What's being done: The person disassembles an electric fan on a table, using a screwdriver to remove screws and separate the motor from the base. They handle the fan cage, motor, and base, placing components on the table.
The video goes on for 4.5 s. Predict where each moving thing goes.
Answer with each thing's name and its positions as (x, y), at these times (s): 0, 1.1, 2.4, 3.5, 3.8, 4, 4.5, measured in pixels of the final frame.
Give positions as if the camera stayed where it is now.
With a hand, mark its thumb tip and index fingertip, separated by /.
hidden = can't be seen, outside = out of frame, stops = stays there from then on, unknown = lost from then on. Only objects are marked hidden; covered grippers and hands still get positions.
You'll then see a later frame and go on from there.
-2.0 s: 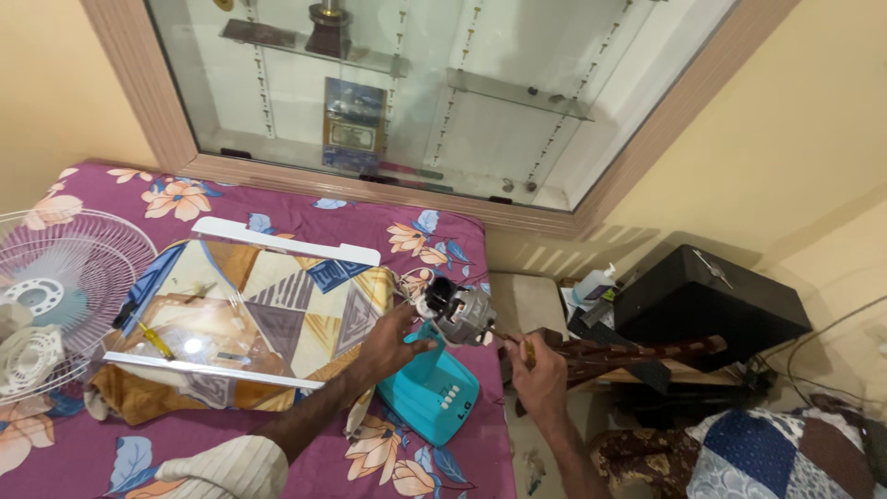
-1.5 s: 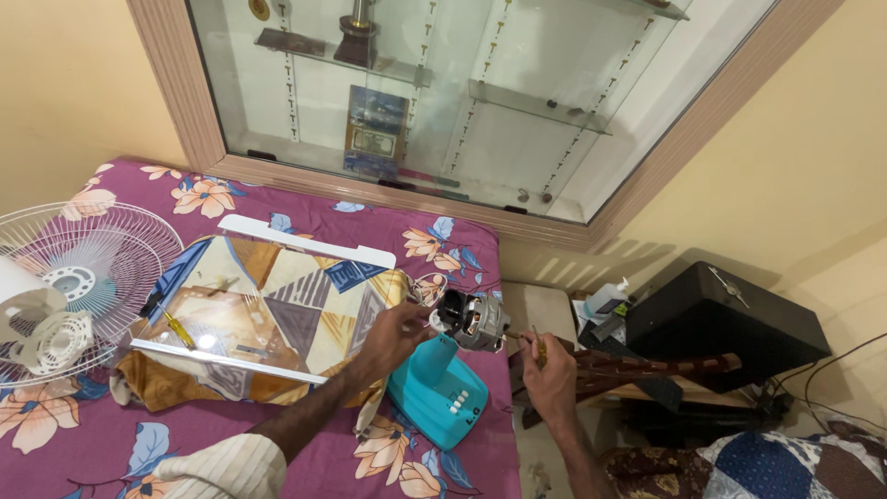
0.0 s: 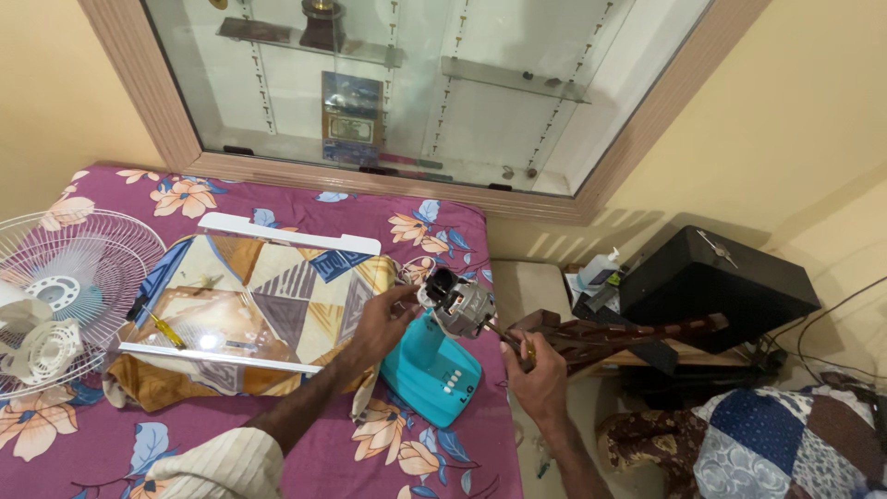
small yellow-handled screwdriver: (525, 351) (379, 333) (204, 320) (221, 283) (225, 274) (247, 259) (345, 268)
small white plastic gear shaft: hidden hidden hidden hidden (205, 297) (217, 268) (308, 275)
left hand: (416, 309)/(419, 288) (355, 317)/(358, 297) (127, 342)/(132, 328) (196, 321)/(207, 315) (185, 310)/(200, 304) (196, 289)/(206, 280) (299, 297)/(303, 286)
right hand: (503, 345)/(515, 339) (350, 345)/(377, 342) (176, 333)/(200, 330) (218, 291)/(203, 276) (207, 278)/(205, 271) (216, 258)/(212, 261) (315, 263)/(309, 262)

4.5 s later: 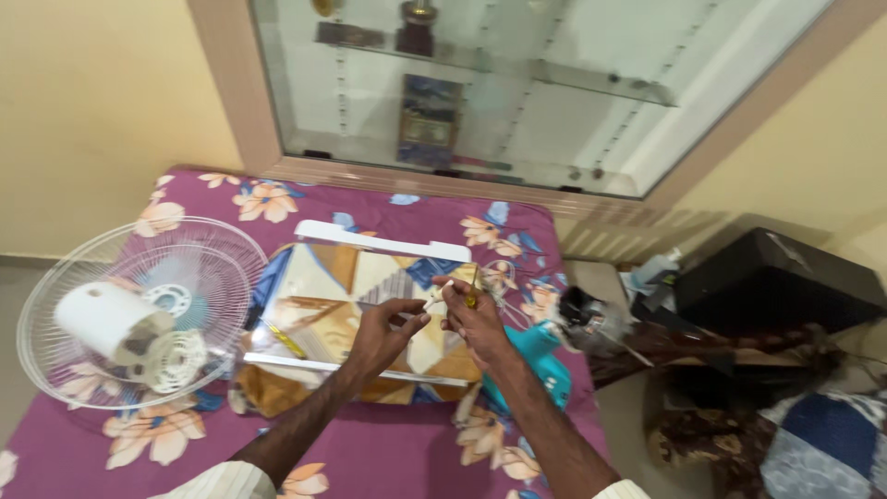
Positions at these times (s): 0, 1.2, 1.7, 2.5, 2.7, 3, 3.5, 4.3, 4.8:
small yellow-handled screwdriver: (473, 294) (675, 336) (640, 309) (642, 305) (640, 302) (644, 293) (625, 292) stops
small white plastic gear shaft: (434, 298) (627, 327) (595, 307) (598, 297) (596, 296) (599, 291) (587, 292) stops
left hand: (425, 319)/(422, 307) (611, 345)/(608, 332) (586, 328)/(584, 317) (586, 315)/(584, 306) (582, 315)/(582, 304) (565, 303)/(564, 290) (567, 300)/(564, 292) (565, 301)/(561, 296) (564, 304)/(560, 298)
right hand: (447, 289)/(435, 286) (649, 326)/(629, 317) (615, 296)/(595, 293) (611, 298)/(599, 289) (605, 297)/(598, 289) (609, 290)/(600, 284) (594, 294)/(592, 285) (595, 298)/(590, 283) (593, 299)/(583, 284)

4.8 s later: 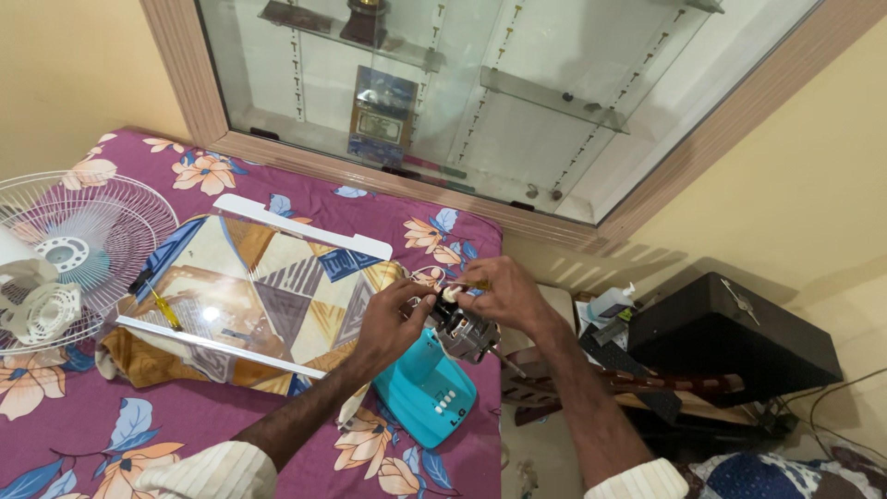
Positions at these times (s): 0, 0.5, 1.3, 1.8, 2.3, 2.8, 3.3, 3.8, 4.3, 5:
left hand: (433, 300)/(434, 295) (428, 305)/(427, 300) (437, 304)/(447, 280) (438, 301)/(440, 289) (443, 303)/(443, 290) (459, 320)/(452, 289) (465, 324)/(452, 292) (458, 314)/(458, 290) (455, 303)/(455, 282) (455, 304)/(457, 283)
right hand: (460, 297)/(456, 282) (460, 291)/(457, 280) (457, 282)/(452, 286) (458, 284)/(450, 288) (462, 285)/(450, 285) (475, 279)/(458, 278) (476, 281)/(460, 279) (474, 282)/(464, 274) (473, 287)/(456, 282) (467, 298)/(454, 283)

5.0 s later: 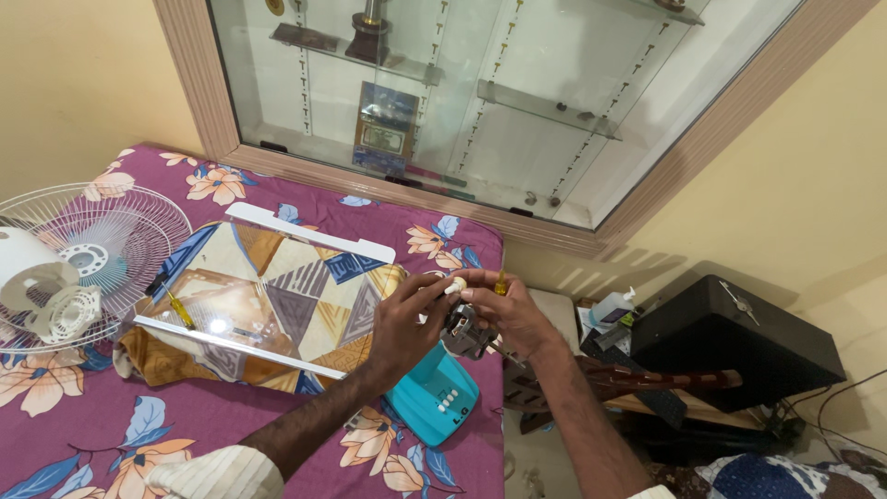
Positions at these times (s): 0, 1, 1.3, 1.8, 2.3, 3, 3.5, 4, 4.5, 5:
small yellow-handled screwdriver: (500, 286) (500, 287) (498, 289) (494, 292) (484, 296) (493, 290) stops
left hand: (453, 299)/(455, 278) (449, 294)/(449, 281) (445, 294)/(447, 273) (439, 291)/(446, 278) (439, 288)/(445, 279) (441, 286)/(449, 279) (437, 281)/(440, 276) (440, 278)/(441, 277) (435, 273)/(439, 279) (428, 271)/(438, 286)

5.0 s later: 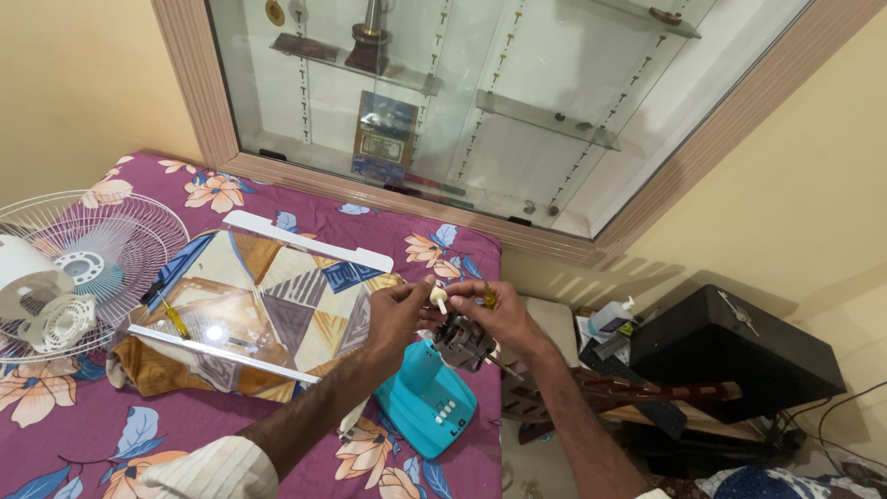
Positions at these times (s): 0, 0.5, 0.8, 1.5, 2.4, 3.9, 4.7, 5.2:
small yellow-handled screwdriver: (489, 297) (493, 297) (496, 303) (494, 306) (500, 301) (498, 301) (499, 298) (507, 293)
left hand: (429, 279)/(439, 293) (434, 284)/(443, 292) (438, 282)/(448, 293) (440, 284)/(449, 291) (448, 288)/(453, 284) (451, 286)/(457, 285) (456, 294)/(461, 294) (448, 290)/(451, 285)
right hand: (454, 301)/(445, 296) (454, 307)/(448, 297) (458, 308)/(453, 297) (458, 306)/(454, 296) (466, 302)/(467, 297) (464, 298)/(459, 286) (470, 303)/(464, 298) (474, 292)/(470, 292)

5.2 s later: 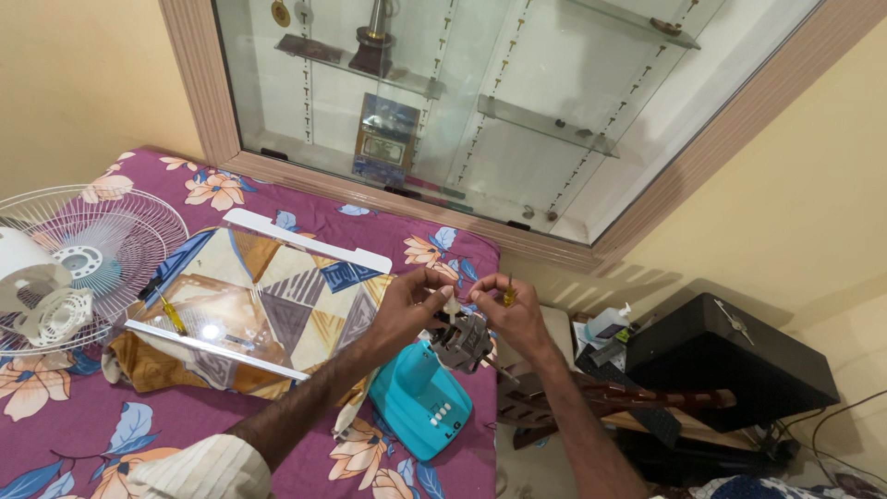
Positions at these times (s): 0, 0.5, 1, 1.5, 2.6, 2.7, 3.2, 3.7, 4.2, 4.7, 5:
small yellow-handled screwdriver: (507, 295) (501, 300) (499, 304) (495, 309) (499, 311) (501, 309) (509, 301) (507, 293) (494, 295) (478, 292) (469, 297)
small white plastic gear shaft: (450, 305) (451, 304) (451, 301) (450, 301) (451, 301) (451, 302) (450, 299) (452, 299) (440, 301) (423, 304) (415, 310)
left hand: (449, 291)/(452, 286) (450, 291)/(450, 287) (450, 288)/(452, 285) (448, 286)/(448, 283) (450, 288)/(455, 282) (449, 288)/(455, 282) (451, 291)/(459, 284) (452, 293)/(459, 286) (439, 293)/(445, 287) (420, 297)/(427, 289) (411, 306)/(417, 297)
right hand: (475, 293)/(471, 294) (465, 300)/(463, 300) (466, 301)/(463, 298) (465, 302)/(461, 298) (462, 302)/(458, 294) (461, 303)/(458, 295) (461, 307)/(460, 298) (463, 303)/(461, 295) (451, 304)/(448, 295) (432, 300)/(431, 291) (422, 310)/(422, 298)

